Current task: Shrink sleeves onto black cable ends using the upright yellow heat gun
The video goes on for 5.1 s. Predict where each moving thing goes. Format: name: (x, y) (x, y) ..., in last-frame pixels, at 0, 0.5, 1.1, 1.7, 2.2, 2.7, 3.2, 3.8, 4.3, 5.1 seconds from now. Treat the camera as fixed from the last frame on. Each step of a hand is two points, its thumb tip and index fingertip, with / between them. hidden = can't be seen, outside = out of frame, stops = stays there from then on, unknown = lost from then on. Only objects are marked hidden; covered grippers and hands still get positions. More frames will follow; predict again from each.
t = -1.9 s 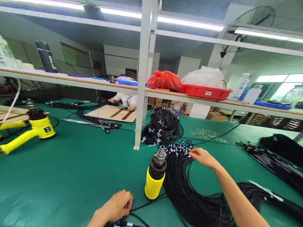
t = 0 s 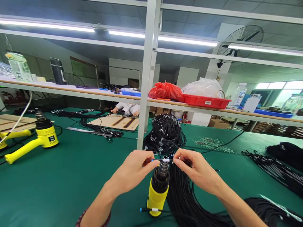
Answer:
black cable with white sleeve: (166, 160) (167, 157) (166, 156) (166, 156) (166, 155) (167, 154) (165, 156) (165, 156) (189, 146) hidden
left hand: (160, 160)/(148, 169) (160, 152)/(153, 164) (161, 153)/(156, 159) (160, 150)/(152, 164) (160, 150)/(155, 157) (159, 152)/(157, 157) (159, 151)/(153, 163) (159, 150)/(152, 162) (148, 191)/(144, 188) (144, 199)/(140, 204)
right hand: (174, 160)/(176, 166) (172, 156)/(179, 162) (171, 156)/(177, 161) (173, 156)/(174, 163) (174, 156)/(174, 164) (173, 157)/(175, 161) (173, 158)/(174, 165) (173, 158)/(175, 167) (187, 146)/(186, 156) (190, 158)/(189, 162)

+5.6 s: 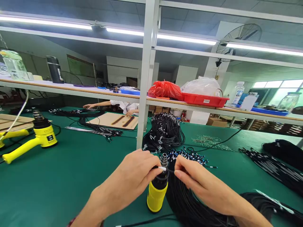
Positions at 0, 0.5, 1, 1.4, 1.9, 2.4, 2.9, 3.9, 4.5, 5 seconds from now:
black cable with white sleeve: (164, 168) (166, 154) (165, 153) (165, 152) (165, 153) (165, 153) (165, 153) (165, 153) (165, 154) (201, 164)
left hand: (161, 168)/(157, 174) (160, 150)/(151, 163) (159, 149)/(154, 157) (159, 151)/(156, 155) (159, 150)/(154, 158) (158, 147)/(153, 161) (158, 152)/(154, 157) (160, 151)/(157, 157) (159, 147)/(152, 161) (125, 206)/(124, 203)
right hand: (176, 171)/(180, 179) (171, 152)/(182, 157) (170, 152)/(180, 156) (172, 152)/(177, 159) (173, 154)/(176, 158) (173, 155)/(175, 160) (173, 156)/(176, 161) (174, 154)/(174, 162) (173, 154)/(175, 167) (202, 163)/(205, 169)

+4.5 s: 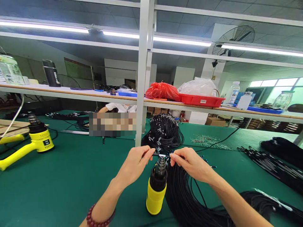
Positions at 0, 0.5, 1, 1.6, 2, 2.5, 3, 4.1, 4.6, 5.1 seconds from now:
black cable with white sleeve: (162, 155) (199, 165) hidden hidden hidden hidden hidden hidden hidden hidden
black cable with white sleeve: hidden outside (115, 211) (162, 166) (165, 158) (163, 155) stops
left hand: (156, 149)/(150, 163) (123, 211)/(122, 207) (113, 210)/(109, 217) (158, 164)/(155, 168) (157, 160)/(144, 167) (155, 151)/(149, 163) (155, 153)/(152, 158) (154, 148)/(151, 162) (156, 153)/(154, 155) (156, 151)/(152, 159)
right hand: (170, 155)/(172, 168) (200, 163)/(204, 169) (193, 154)/(194, 157) (171, 169)/(172, 178) (171, 157)/(180, 162) (168, 154)/(176, 159) (169, 153)/(173, 159) stops

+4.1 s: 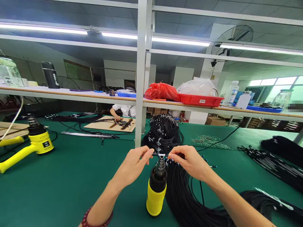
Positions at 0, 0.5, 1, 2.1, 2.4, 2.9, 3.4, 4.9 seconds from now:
black cable with white sleeve: (162, 154) (163, 154) (162, 155) (161, 155) (177, 144) hidden hidden hidden
black cable with white sleeve: hidden hidden hidden hidden hidden outside (132, 214) (164, 155)
left hand: (154, 149)/(150, 162) (156, 154)/(154, 156) (156, 151)/(152, 160) (154, 150)/(150, 160) (147, 152)/(147, 153) outside (130, 210)/(124, 219) (157, 152)/(149, 165)
right hand: (169, 154)/(171, 162) (170, 157)/(172, 160) (170, 155)/(172, 162) (167, 156)/(172, 165) (180, 145)/(179, 153) (192, 163)/(195, 168) (191, 154)/(191, 158) (169, 155)/(180, 159)

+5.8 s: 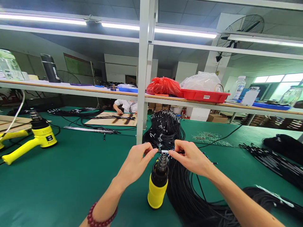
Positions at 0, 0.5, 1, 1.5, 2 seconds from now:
right hand: (169, 152)/(180, 155) (172, 150)/(176, 158) (172, 152)/(175, 156) (172, 151)/(174, 159) (171, 152)/(173, 161)

